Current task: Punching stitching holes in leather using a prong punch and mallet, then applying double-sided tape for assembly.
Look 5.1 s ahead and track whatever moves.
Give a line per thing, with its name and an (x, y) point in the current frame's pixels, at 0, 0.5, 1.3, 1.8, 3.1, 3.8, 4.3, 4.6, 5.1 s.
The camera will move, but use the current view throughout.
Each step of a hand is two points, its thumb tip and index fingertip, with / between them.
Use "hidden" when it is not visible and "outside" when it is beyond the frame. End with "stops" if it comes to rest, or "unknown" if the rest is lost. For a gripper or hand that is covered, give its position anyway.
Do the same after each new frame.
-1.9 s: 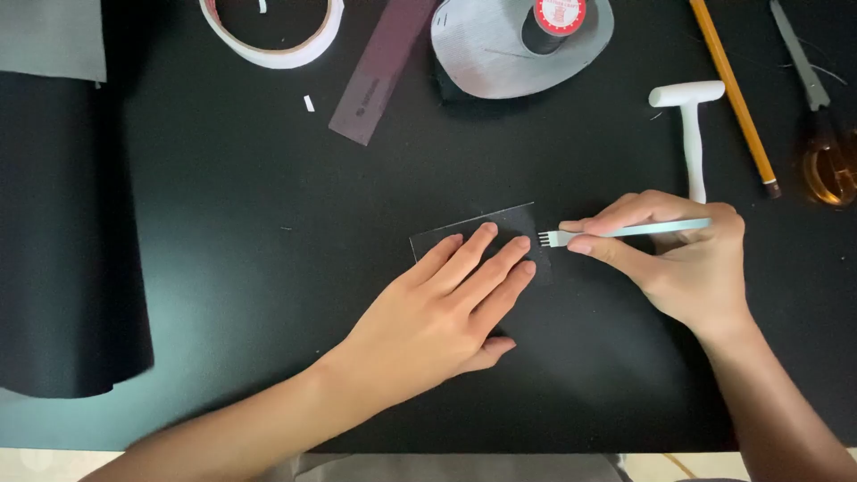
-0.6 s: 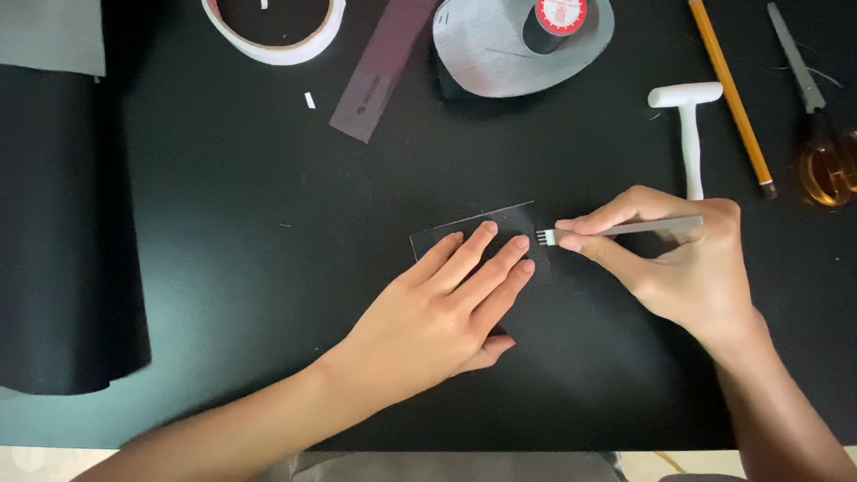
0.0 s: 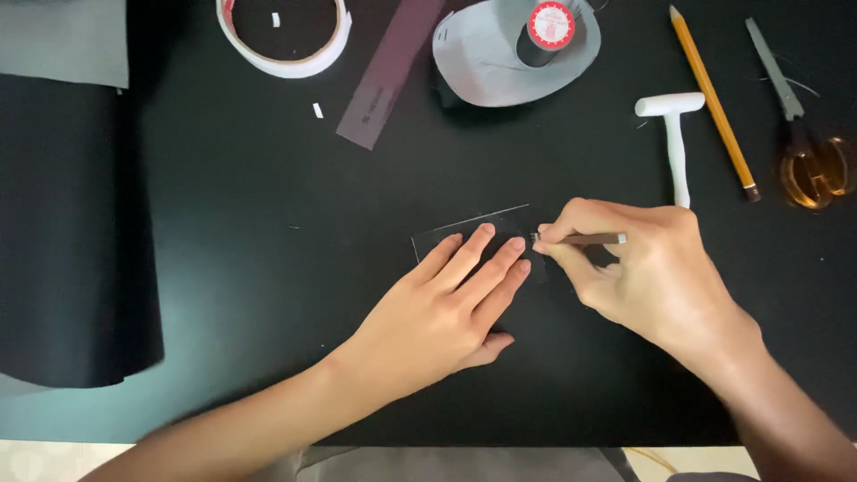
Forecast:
metal prong punch: (581, 238) (571, 245) (571, 256) (580, 250) (579, 246) (579, 237) (569, 249) (574, 248) (575, 244)
white mallet: (675, 145) (675, 145) (694, 193) (762, 264) (746, 266) (800, 283) (653, 258) (722, 243) outside
left hand: (509, 335)/(523, 266) (577, 263)/(581, 250) (577, 266)/(583, 257) (577, 261)/(586, 256) (577, 259)/(581, 257) (576, 255)/(583, 246) (574, 259)/(573, 257) (571, 260)/(575, 255) (579, 255)/(576, 256)
right hand: (550, 233)/(559, 252) (577, 249)/(589, 262) (741, 245)/(757, 232) (750, 347)/(755, 315) (714, 369)/(738, 357) (721, 354)/(761, 353) (699, 348)/(689, 316) (755, 344)/(779, 330) outside/(802, 319)

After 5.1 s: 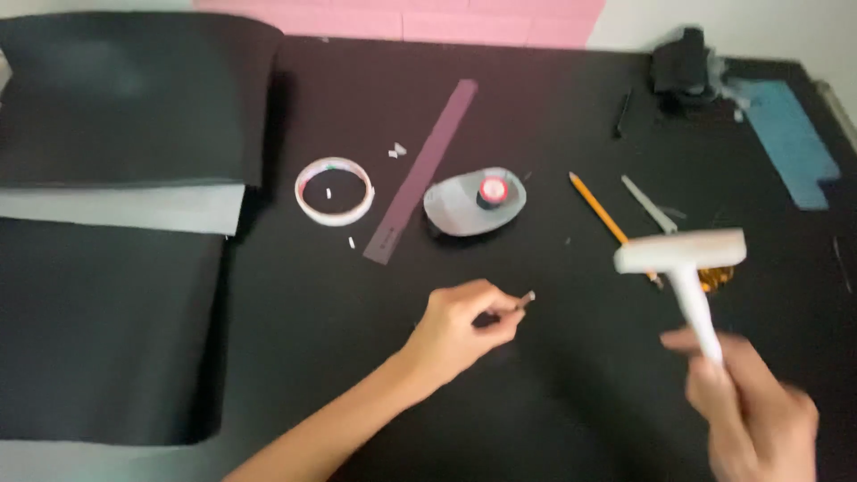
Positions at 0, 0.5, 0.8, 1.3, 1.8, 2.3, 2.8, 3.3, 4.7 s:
metal prong punch: (516, 307) (524, 309) (518, 310) (551, 303) (582, 279) (570, 275) (590, 293) (603, 287) (560, 276)
white mallet: (688, 287) (580, 269) (553, 254) stops
black leather card holder piece: (483, 320) (483, 320) (483, 320) (483, 320) (477, 324) (479, 325) (490, 330) (493, 296) (467, 273)
left hand: (520, 315)/(517, 313) (520, 319)/(521, 310) (496, 322)/(495, 314) (492, 356)/(493, 333) (495, 354)/(484, 305) (492, 327)/(490, 294) (502, 320)/(500, 300) (486, 303)/(494, 305) (478, 290)/(467, 262)
right hand: (704, 360)/(673, 348) (577, 303)/(590, 271) (516, 310)/(516, 309) (525, 314)/(522, 311) (567, 281)/(553, 284) (573, 275)/(550, 278) (545, 302)/(566, 299) (553, 299)/(580, 292) (511, 284)/(531, 281)

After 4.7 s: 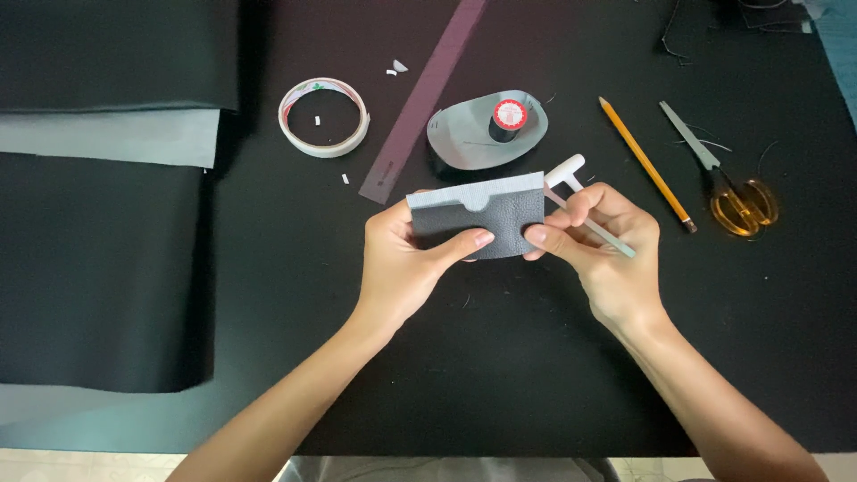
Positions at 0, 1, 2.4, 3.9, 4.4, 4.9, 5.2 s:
metal prong punch: (585, 221) (566, 220) (558, 241) (612, 233) (615, 234) (601, 228) (597, 237)
black leather card holder piece: (477, 217) (487, 244) (483, 298) (478, 264) (487, 270) (503, 281) (492, 278)
left hand: (487, 236)/(476, 203) (499, 247)/(486, 239) (493, 235)/(493, 242) (532, 323)/(527, 256) (492, 330)/(515, 282) (515, 346)/(530, 289) (485, 310)/(520, 289)
right hand: (527, 230)/(551, 226) (518, 242)/(548, 232) (515, 254)/(539, 255) (611, 224)/(600, 233) (600, 227)/(602, 233) (584, 224)/(585, 228) (601, 223)/(577, 242)

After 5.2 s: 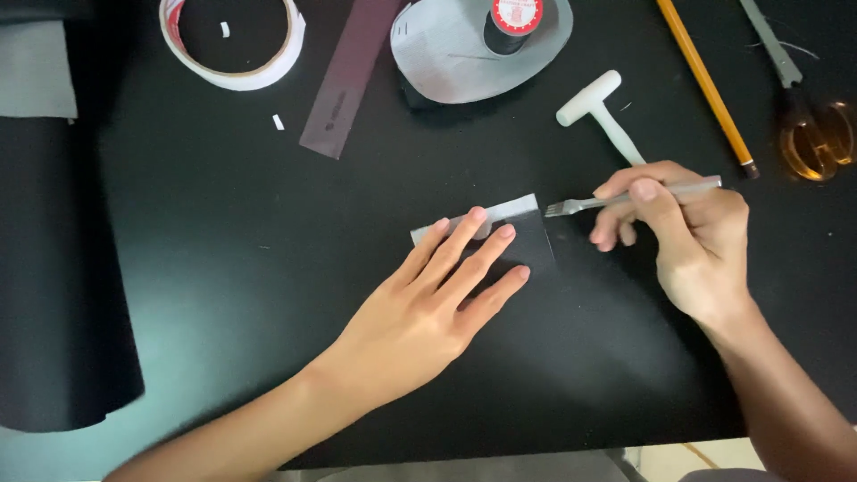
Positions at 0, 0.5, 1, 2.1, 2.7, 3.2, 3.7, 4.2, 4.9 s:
metal prong punch: (632, 197) (636, 212) (626, 217) (623, 222) (622, 230) (618, 234) (600, 236) (589, 258) (577, 239)
white mallet: (619, 138) (619, 138) (619, 138) (619, 138) (619, 138) (619, 138) (619, 138) (619, 138) (750, 214)
left hand: (475, 295)/(522, 272) (472, 281)/(518, 259) (472, 275)/(518, 254) (471, 276)/(517, 257) (475, 281)/(518, 258) (480, 280)/(519, 259) (561, 280)/(571, 232) (611, 259)/(602, 262) (579, 248)/(569, 250)
right hand: (642, 179)/(601, 201) (623, 202)/(630, 188) (608, 210)/(661, 196) (605, 222)/(654, 207) (599, 225)/(650, 219) (592, 226)/(630, 233) (567, 248)/(570, 224) (621, 222)/(646, 164) (793, 280)/(810, 243)

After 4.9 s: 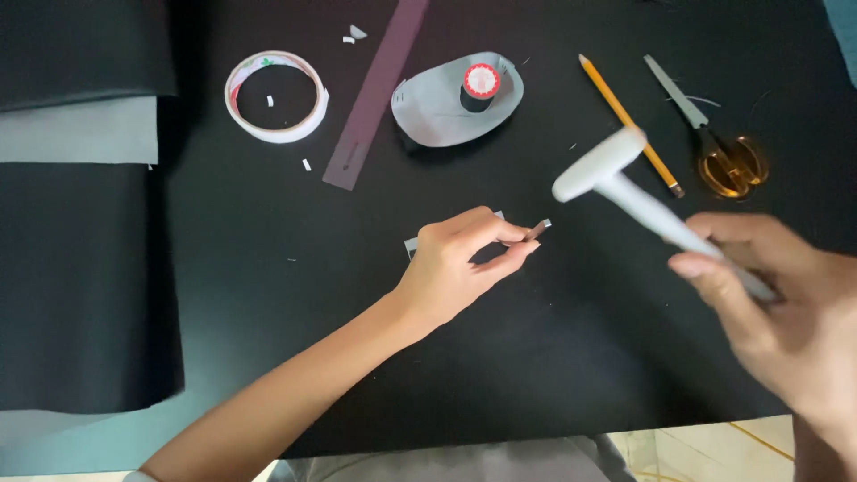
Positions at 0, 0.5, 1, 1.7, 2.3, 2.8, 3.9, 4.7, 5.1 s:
metal prong punch: (528, 236) (532, 232) (522, 236) (525, 237) (528, 239) (566, 241) (560, 226) (552, 234) (541, 242)
white mallet: (652, 214) (641, 237) (644, 222) (605, 245) (592, 218) stops
left hand: (531, 243)/(521, 243) (532, 250)/(525, 241) (524, 247)/(521, 235) (527, 249)/(518, 240) (531, 251)/(527, 238) (494, 291)/(492, 275) (491, 294)/(501, 271) (490, 297)/(502, 270) (537, 271)/(540, 226)
right hand: (682, 256)/(692, 230) (706, 304)/(680, 295) (677, 286)/(658, 289) (647, 288)/(623, 296) (579, 271)/(594, 221) (531, 252)/(526, 249) (524, 237)/(526, 244) (522, 242)/(524, 249) (522, 252)/(519, 252)

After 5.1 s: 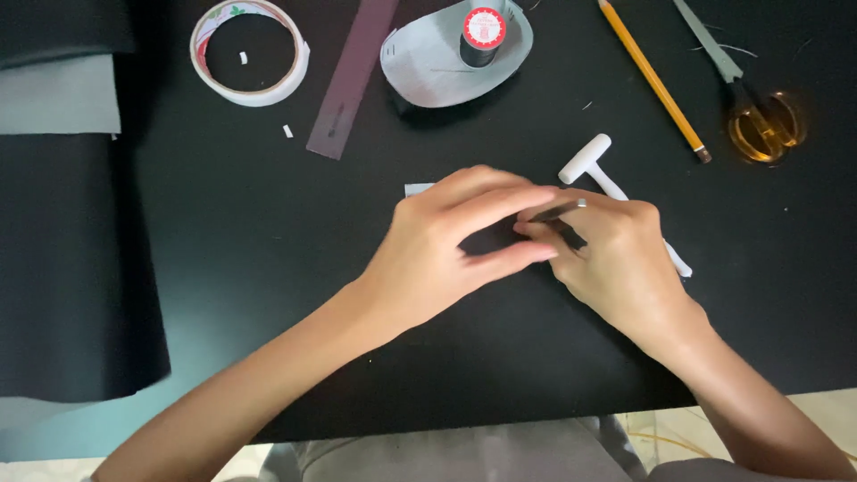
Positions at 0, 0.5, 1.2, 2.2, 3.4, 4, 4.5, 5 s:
metal prong punch: (552, 214) (534, 222) (538, 216) (541, 218) (537, 221) (540, 219) (540, 227) (539, 213)
white mallet: (612, 189) (612, 189) (717, 179) (632, 217) (671, 223) (707, 198) (629, 223) (639, 224)
left hand: (549, 249)/(555, 197) (538, 223)/(537, 219) (540, 224)/(542, 217) (538, 235)/(538, 224) (535, 238)/(532, 231) (534, 233)/(533, 231) (533, 239)/(529, 240) (532, 233)/(527, 232)
right hand: (531, 225)/(528, 226) (576, 232)/(589, 189) (763, 240)/(789, 167) (681, 309)/(691, 308) (735, 321)/(715, 314) (790, 297)/(761, 295) (719, 275)/(724, 261) (715, 317)/(709, 306)

